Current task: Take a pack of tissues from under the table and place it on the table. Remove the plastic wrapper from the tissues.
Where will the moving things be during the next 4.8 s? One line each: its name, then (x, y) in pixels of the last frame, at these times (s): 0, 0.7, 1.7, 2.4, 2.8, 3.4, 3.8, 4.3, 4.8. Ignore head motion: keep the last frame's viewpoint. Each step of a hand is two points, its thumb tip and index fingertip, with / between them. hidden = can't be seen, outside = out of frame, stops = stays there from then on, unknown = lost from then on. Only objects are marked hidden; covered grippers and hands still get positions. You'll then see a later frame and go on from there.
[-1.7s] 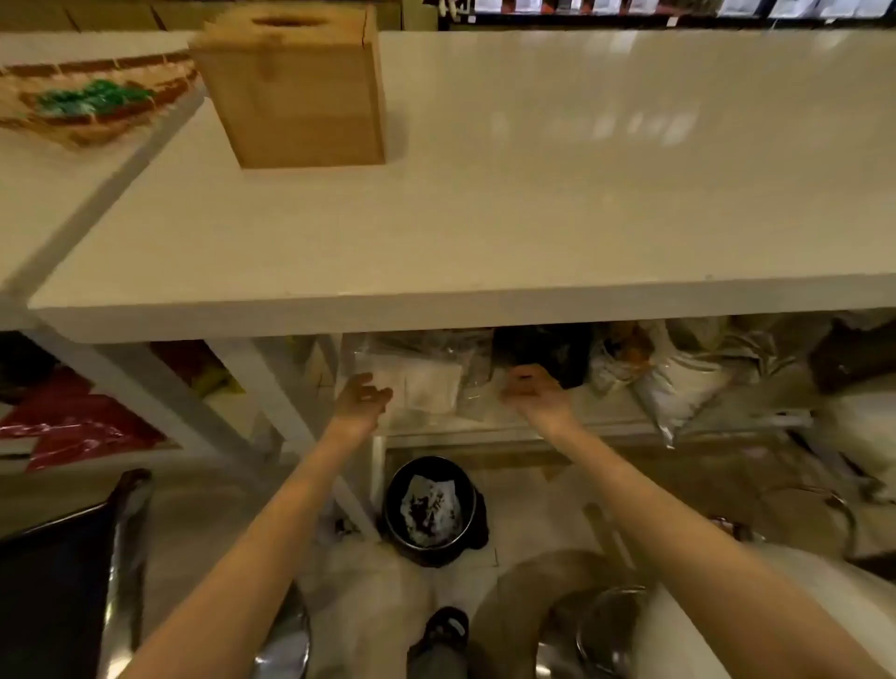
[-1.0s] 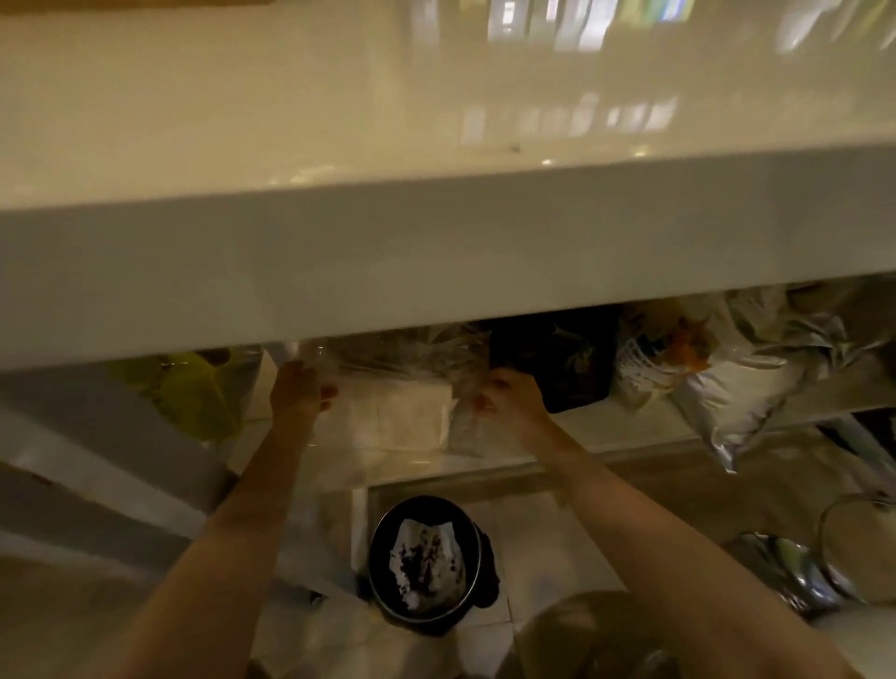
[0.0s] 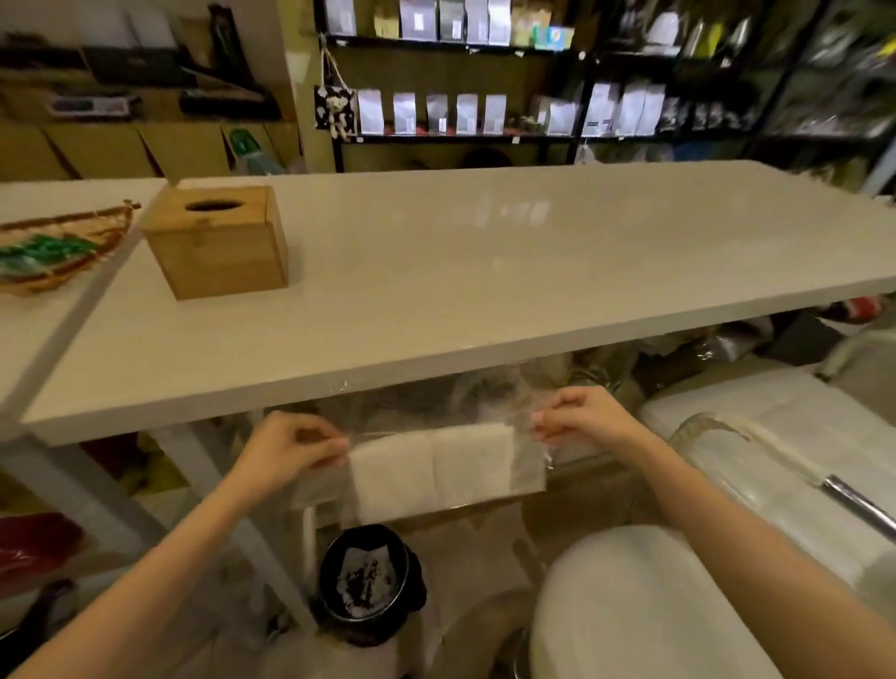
clear plastic wrapper: (431, 451) (421, 251) (427, 270) stops
stack of white tissues: (393, 475) (377, 284) (389, 286) stops
stack of white tissues: (473, 463) (456, 273) (458, 273) (455, 281) (456, 277) stops
left hand: (348, 446)/(351, 444) (323, 208)/(327, 217) (425, 199)/(422, 204) (459, 205)/(470, 237) (457, 201)/(473, 238) stops
right hand: (535, 424)/(534, 419) (522, 224)/(522, 215) (489, 237)/(496, 240) (495, 238)/(493, 231) (486, 240)/(480, 239) (494, 239)/(484, 238) (491, 237)/(484, 239) (494, 242)/(483, 237) (496, 220)/(482, 218)

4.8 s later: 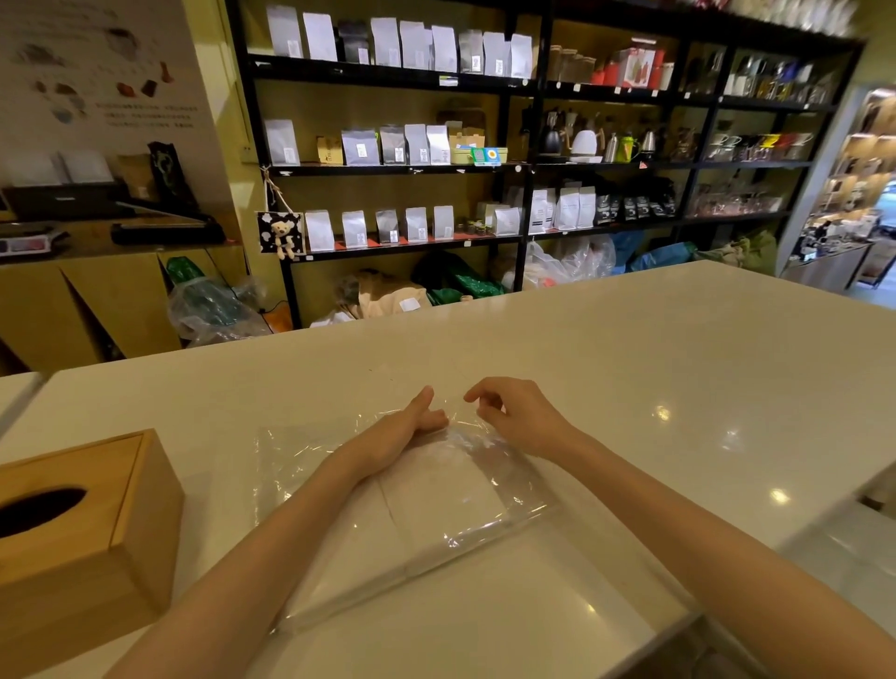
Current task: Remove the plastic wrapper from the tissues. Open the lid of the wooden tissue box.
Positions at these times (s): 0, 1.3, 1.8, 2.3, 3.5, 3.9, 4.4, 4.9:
clear plastic wrapper: (409, 510) (378, 531) (401, 539) (413, 607) (372, 520) (370, 499) stops
stack of white tissues: (353, 535) (340, 540) (344, 548) (349, 539) (317, 477) (315, 442) stops
stack of white tissues: (444, 497) (441, 507) (462, 519) (447, 490) (419, 437) (398, 420) stops
wooden tissue box lid: (38, 510) (38, 510) (38, 510) (38, 510) (38, 510) (38, 510) (46, 508) (34, 438)
left hand: (432, 386)/(452, 417) (325, 443)/(337, 464) (346, 443)/(341, 472) (423, 524)/(401, 503) (361, 468)/(352, 417) (119, 463)/(154, 404) outside outside
right hand: (487, 405)/(467, 400) (353, 506)/(347, 471) (385, 500)/(387, 489) outside (390, 461)/(396, 426) (164, 493)/(175, 404) (43, 581)/(76, 452) (20, 407)/(86, 468)

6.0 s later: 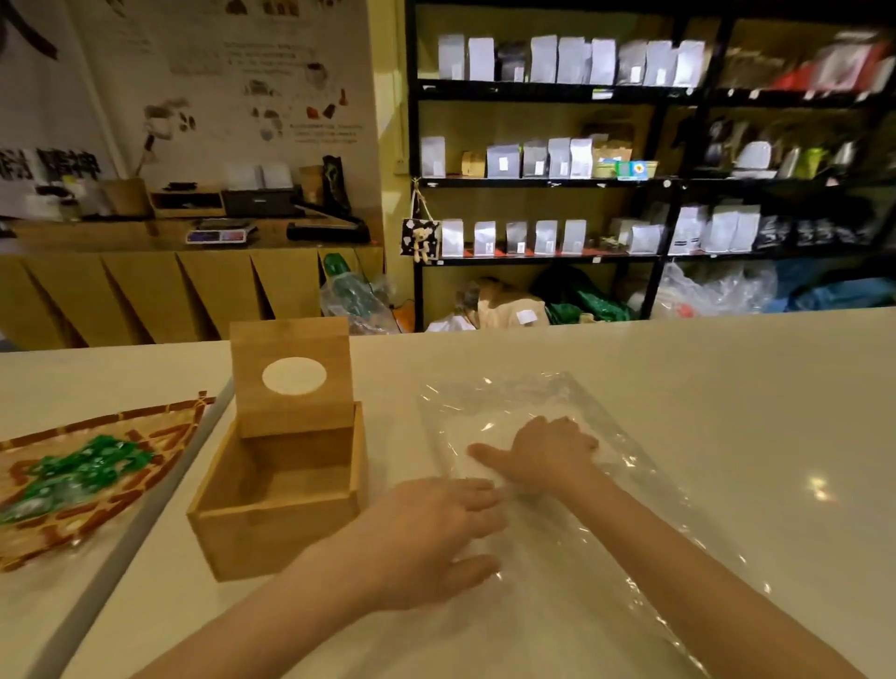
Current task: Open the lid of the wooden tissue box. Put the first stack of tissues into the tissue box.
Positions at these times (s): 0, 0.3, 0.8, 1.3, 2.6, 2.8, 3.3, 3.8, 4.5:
clear plastic wrapper: (560, 504) (574, 499) (592, 485) (574, 478) (570, 479) (563, 483) (552, 470) (558, 482) (607, 473)
stack of white tissues: (483, 448) (514, 480) (533, 480) (528, 480) (552, 506) (584, 538) outside (849, 569) (417, 403)
left hand: (512, 552)/(523, 507) (642, 621)/(622, 569) (721, 580)/(678, 499) (692, 498)/(701, 464) (496, 441)/(504, 431) (491, 459)/(496, 435) (531, 478)/(500, 433) (525, 471)/(496, 426) (349, 360)/(447, 433)
right hand: (473, 448)/(536, 433) (512, 477)/(532, 412) (582, 438)/(589, 380) (731, 547)/(693, 529) (581, 567)/(548, 509) (634, 587)/(589, 519) outside/(745, 661) (883, 577)/(886, 564) (443, 423)/(413, 377)

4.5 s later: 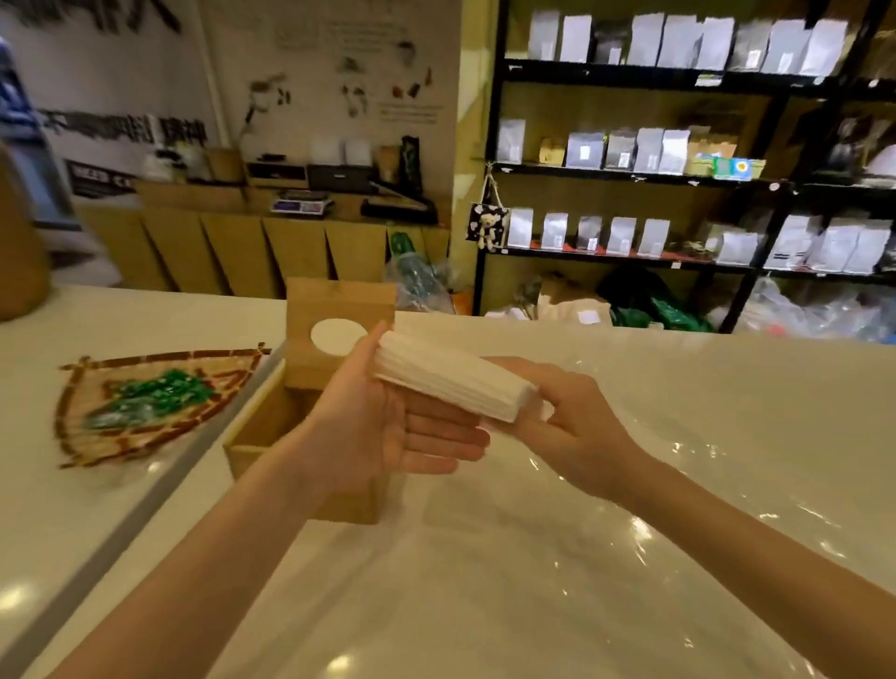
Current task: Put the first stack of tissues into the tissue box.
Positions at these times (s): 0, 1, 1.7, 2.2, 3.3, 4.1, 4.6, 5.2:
stack of white tissues: (451, 375) (315, 355) (314, 395) (321, 411) (327, 426) (334, 434) (321, 427) (333, 429)
left hand: (392, 324)/(479, 412) (273, 348)/(316, 340) (287, 360)/(292, 360) (296, 369)/(301, 357) (296, 393)/(284, 385) (271, 435)/(294, 397) (297, 403)/(296, 397) (307, 434)/(310, 445)
right hand: (475, 400)/(451, 349) (413, 313)/(376, 343) (348, 357)/(352, 373) (352, 383)/(365, 379) (367, 386)/(378, 395) (367, 446)/(370, 420) (354, 393)/(357, 391) (354, 429)/(366, 451)

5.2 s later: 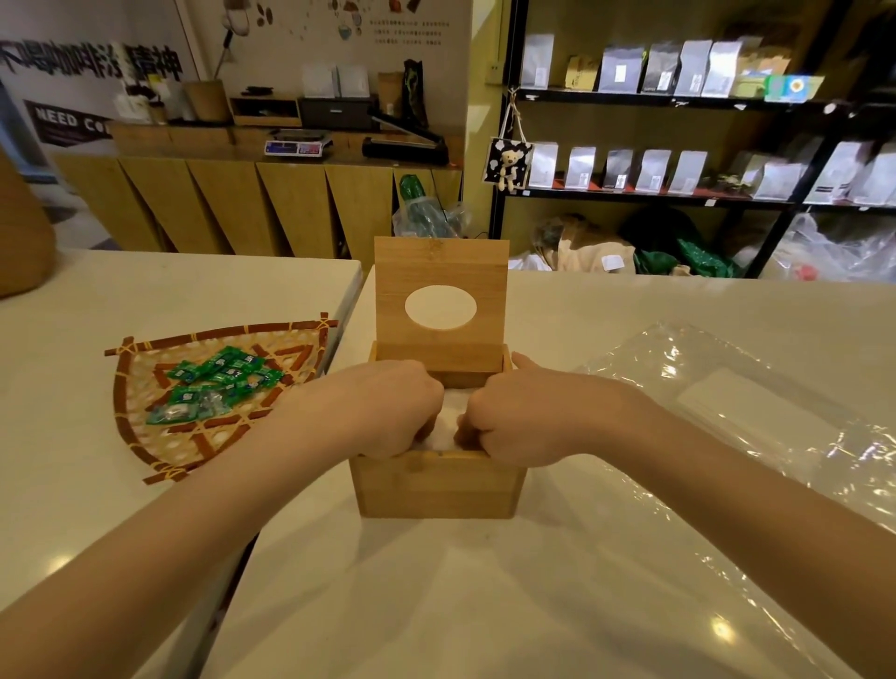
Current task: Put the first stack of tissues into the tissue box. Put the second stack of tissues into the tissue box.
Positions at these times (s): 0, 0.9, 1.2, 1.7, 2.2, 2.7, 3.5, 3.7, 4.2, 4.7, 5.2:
clear plastic wrapper: (756, 441) (756, 441) (749, 478) (750, 464) (731, 469) (727, 485) (718, 451) (740, 458) (724, 448) stops
stack of white tissues: (756, 417) (756, 417) (756, 417) (756, 417) (788, 436) (804, 451) outside outside outside (687, 355) (467, 323)
left hand: (421, 429)/(420, 439) outside outside outside (778, 401)/(752, 368) (726, 399)/(719, 372) (767, 418)/(746, 387) (800, 427)/(754, 408) outside (670, 256)/(711, 338) (447, 311)/(457, 309)
right hand: (481, 423)/(493, 445) outside outside outside (807, 496)/(782, 423) (844, 517)/(807, 452) outside outside outside (795, 415)/(764, 328) (532, 359)/(542, 232)

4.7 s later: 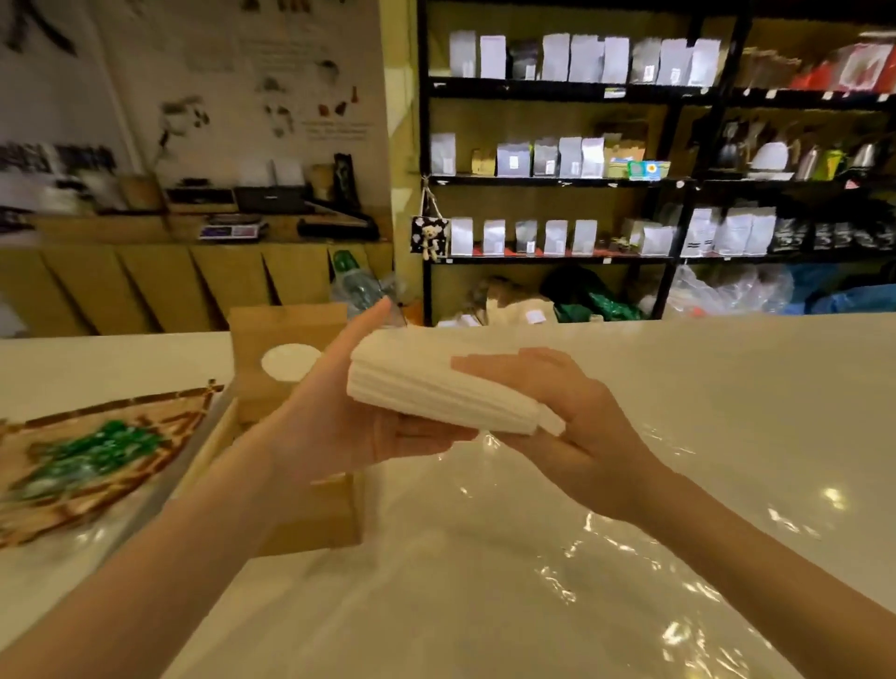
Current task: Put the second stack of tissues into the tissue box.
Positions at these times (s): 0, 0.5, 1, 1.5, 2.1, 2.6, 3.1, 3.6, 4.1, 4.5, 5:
stack of white tissues: (448, 378) (299, 371) (296, 432) (300, 432) (305, 441) (309, 450) stops
left hand: (404, 307)/(465, 364) (252, 359)/(279, 359) (243, 418)/(270, 409) (249, 402)/(263, 409) (254, 401)/(255, 415) (260, 407)/(257, 412) (267, 422)/(259, 427) (268, 426)/(252, 411) (263, 472)/(273, 422) (263, 475)/(264, 433) (223, 470)/(254, 435)
right hand: (482, 409)/(452, 350) (331, 392)/(323, 295) (321, 382)/(311, 398) (321, 403)/(320, 412) (312, 404)/(331, 403) (318, 422)/(325, 407) (318, 423)/(327, 414) (326, 415)/(351, 407) (317, 474)/(311, 425) (319, 474)/(320, 431) (347, 465)/(361, 449)

